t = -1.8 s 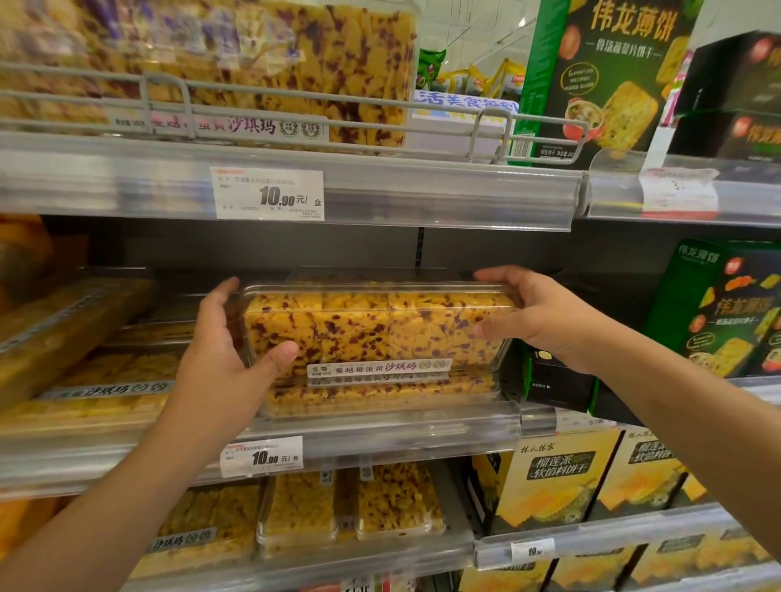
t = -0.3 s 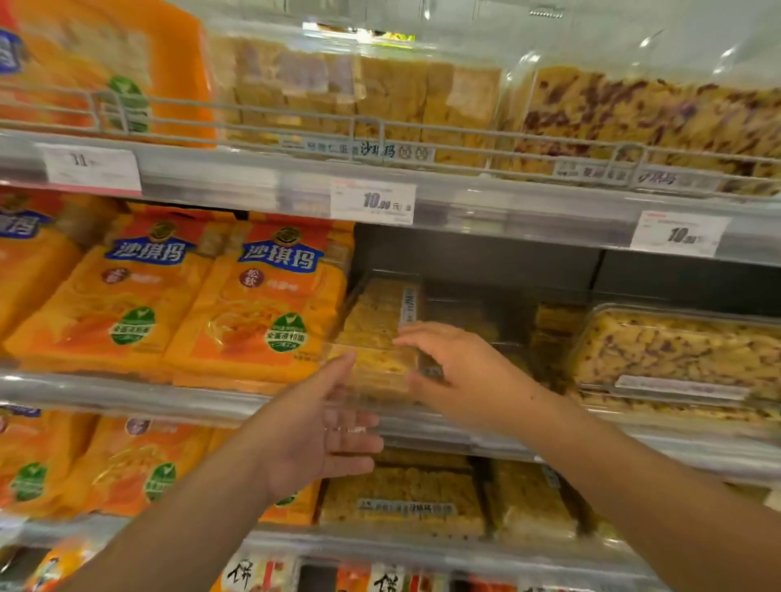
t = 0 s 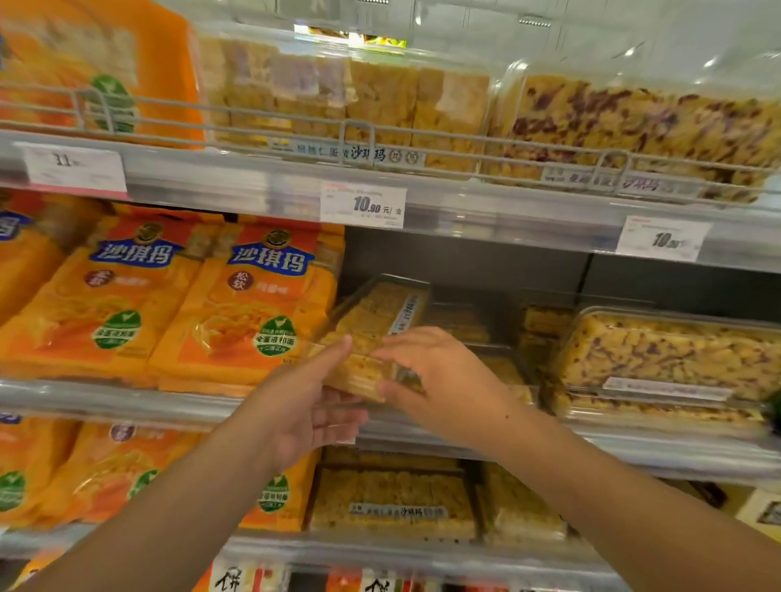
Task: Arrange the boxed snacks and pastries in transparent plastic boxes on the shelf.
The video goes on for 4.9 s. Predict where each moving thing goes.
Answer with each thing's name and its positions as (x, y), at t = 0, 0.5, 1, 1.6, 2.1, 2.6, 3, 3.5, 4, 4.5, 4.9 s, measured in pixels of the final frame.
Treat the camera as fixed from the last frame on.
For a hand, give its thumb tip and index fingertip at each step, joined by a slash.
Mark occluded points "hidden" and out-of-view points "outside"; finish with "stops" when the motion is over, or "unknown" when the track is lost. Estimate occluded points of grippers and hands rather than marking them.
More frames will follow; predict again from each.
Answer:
clear box of almond pastry: (369, 334) (396, 319) (426, 325) (428, 332) stops
clear box of almond pastry: (522, 503) (522, 503) (522, 503) (522, 503) (522, 503) (522, 503) (522, 503) (522, 503) (522, 503) (522, 503) (491, 511)
left hand: (360, 341)/(362, 367) (349, 341)/(346, 302) (339, 331)/(340, 283) (329, 330)/(335, 283) (329, 341)/(334, 289) (334, 337)/(338, 284) (342, 388)/(350, 361) (354, 463)/(363, 414) (379, 550)/(387, 502) outside outside/(422, 576)
right hand: (374, 378)/(363, 343) (446, 326)/(442, 256) (475, 333)/(463, 285) (490, 341)/(469, 294) (490, 348)/(466, 296) (478, 343)/(459, 284) (491, 355)/(472, 276) (504, 515)/(486, 452) (516, 571)/(517, 528) (543, 502)/(518, 531) (488, 550)/(465, 580)

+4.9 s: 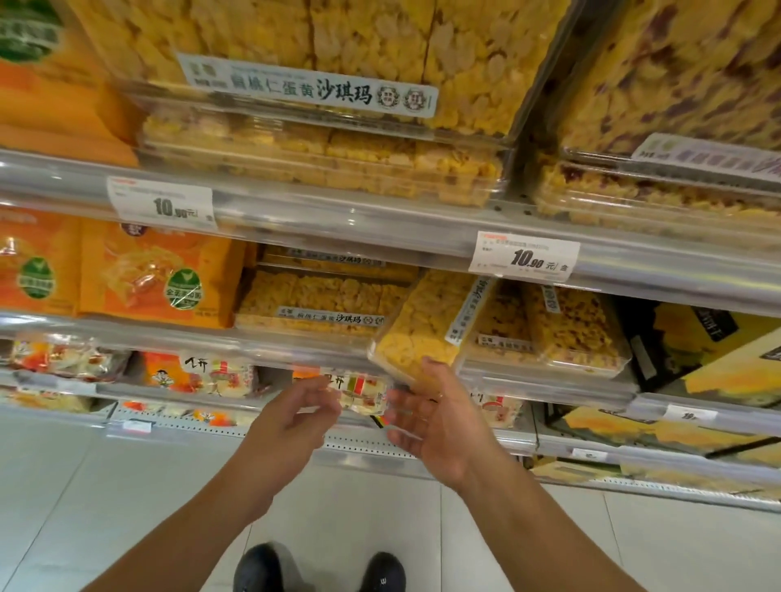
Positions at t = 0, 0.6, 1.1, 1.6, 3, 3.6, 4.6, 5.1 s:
clear box of almond pastry: (433, 323) (369, 328) (322, 279) (319, 281) (308, 282) stops
clear box of cranberry pastry: (576, 327) (576, 327) (576, 327) (576, 327) (576, 327) (576, 327) (566, 352) (543, 318)
left hand: (337, 404)/(335, 379) (292, 337)/(290, 341) (231, 270)/(227, 248) (223, 284)/(218, 247) (282, 356)/(279, 347) (452, 390)/(459, 397) (494, 374)/(499, 341) (474, 307)/(474, 275)
right hand: (416, 361)/(390, 384) (318, 370)/(311, 404) (408, 298)/(427, 284) (411, 309)/(428, 295) (443, 361)/(471, 321) (593, 364)/(592, 372) (640, 379)/(629, 350) (653, 313)/(657, 312)

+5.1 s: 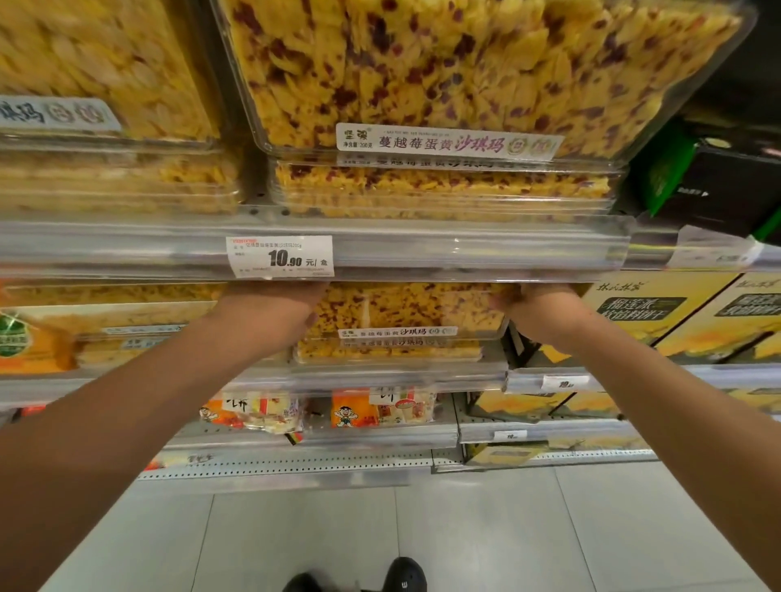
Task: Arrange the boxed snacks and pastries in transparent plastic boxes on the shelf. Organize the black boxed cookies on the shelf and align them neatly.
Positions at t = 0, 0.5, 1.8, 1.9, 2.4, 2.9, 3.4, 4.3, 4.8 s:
left hand: (310, 311)/(313, 279) (309, 315)/(311, 265) (307, 321)/(294, 258) (304, 320)/(293, 258) (302, 329)/(290, 266) (407, 424)/(417, 432) (658, 513)/(672, 526) (743, 280)/(744, 274) outside
right hand: (487, 293)/(496, 291) (489, 311)/(489, 293) (474, 326)/(482, 283) (473, 325)/(481, 281) (475, 323)/(485, 280) (649, 492)/(658, 456) outside outside outside

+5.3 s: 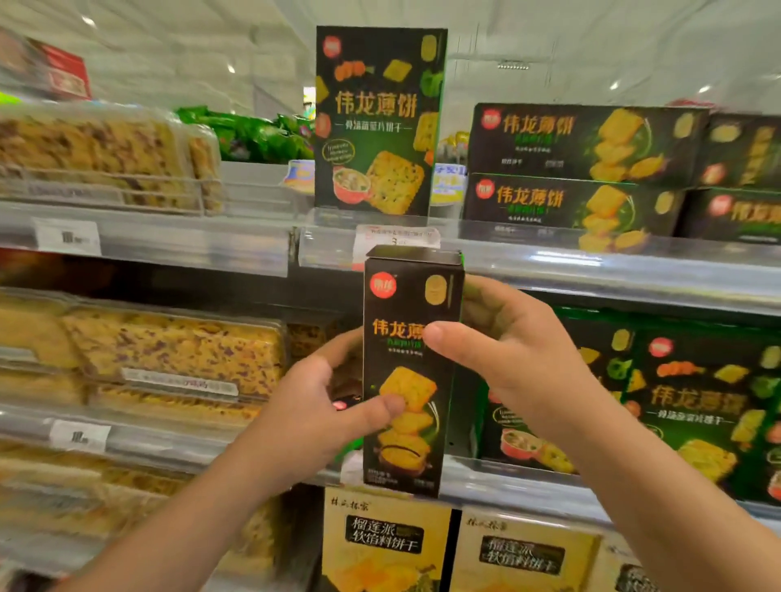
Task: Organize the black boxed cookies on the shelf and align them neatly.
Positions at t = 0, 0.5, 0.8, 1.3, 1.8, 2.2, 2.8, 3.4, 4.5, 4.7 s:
slim black cookie box: (409, 372) (276, 395) (250, 419) (221, 408) (283, 373) (358, 317) (415, 181) (411, 176) (443, 138) (505, 72)
slim black cookie box: (323, 415) (323, 415) (363, 401) (363, 383) (369, 374) (450, 323) (629, 22) (578, 67) (593, 29) (593, 29)
left hand: (405, 408)/(392, 339) (275, 424)/(270, 380) (241, 457)/(239, 401) (213, 447)/(206, 394) (286, 402)/(275, 338) (354, 341)/(350, 282) (402, 171)/(410, 158) (392, 162)/(401, 148) (423, 119)/(429, 112) (467, 164)/(453, 135)
right hand: (420, 332)/(421, 281) (410, 440)/(387, 383) (356, 462)/(364, 377) (362, 419)/(384, 355) (396, 312)/(401, 290) (442, 312)/(478, 221) (619, 25)/outside (574, 64)/(540, 49) (430, 168)/(463, 126) (524, 122)/(534, 52)

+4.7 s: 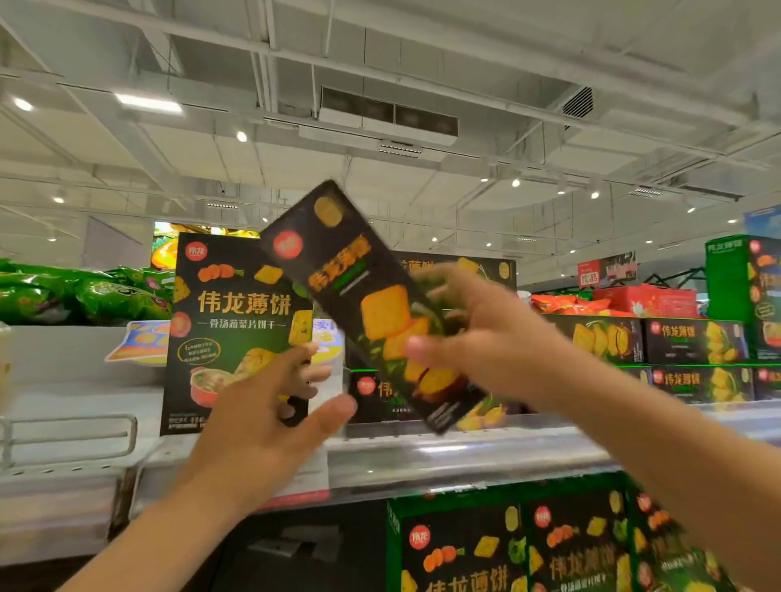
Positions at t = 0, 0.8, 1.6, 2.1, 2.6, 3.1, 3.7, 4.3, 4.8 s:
slim black cookie box: (376, 308) (435, 226) stops
wide black and green cracker box: (240, 332) (240, 332) (240, 332) (240, 332) (230, 334) (219, 326) (226, 300) outside outside
left hand: (354, 403)/(332, 350) (345, 431)/(335, 410) (345, 427)/(330, 436) (342, 425)/(337, 409) (167, 407)/(142, 435) (163, 407)/(121, 449) (161, 411)/(135, 451) (266, 459)/(242, 456) (263, 449)/(242, 438)
right hand: (399, 353)/(397, 292) (460, 233)/(439, 221) (452, 241)/(423, 208) (350, 204)/(329, 147) (217, 295)/(217, 246) (202, 296)/(210, 218) (235, 300)/(239, 139) outside/(295, 526) outside/(280, 524)

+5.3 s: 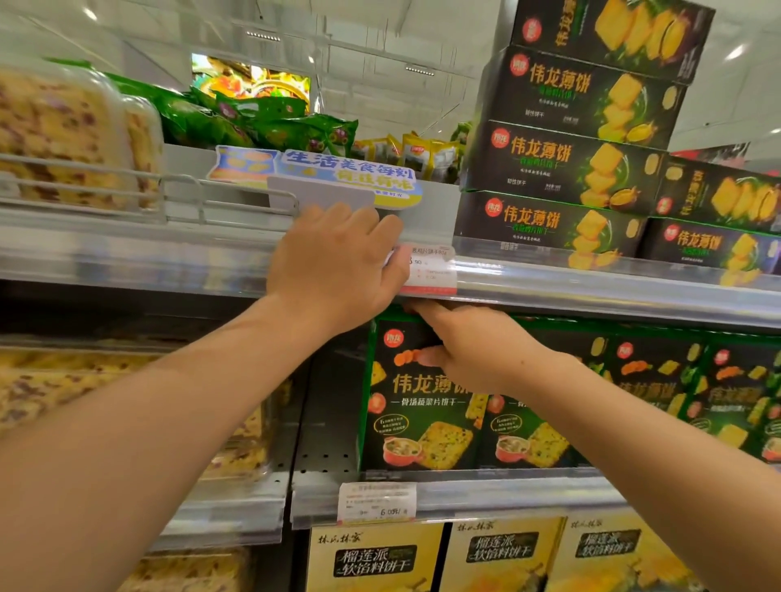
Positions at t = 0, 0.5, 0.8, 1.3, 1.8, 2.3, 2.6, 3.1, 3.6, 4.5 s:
slim black cookie box: (613, 32) (613, 32) (613, 32) (613, 32) (614, 19) outside outside (315, 188) (364, 205) (395, 210)
wide black and green cracker box: (425, 397) (434, 359) stops
left hand: (405, 244)/(377, 239) (403, 251)/(379, 247) (445, 220)/(402, 235) (433, 202)/(389, 234) (437, 195)/(384, 231) (434, 178)/(411, 188) (315, 191)/(303, 187) (264, 222)/(249, 183) (361, 209)/(351, 167) (371, 215)/(359, 171)
right hand: (416, 353)/(401, 291) (420, 370)/(413, 286) (506, 281)/(486, 244) (571, 45)/outside (578, 55)/outside outside outside (311, 216)/(303, 154) (369, 204)/(345, 187) (543, 105)/(538, 41)

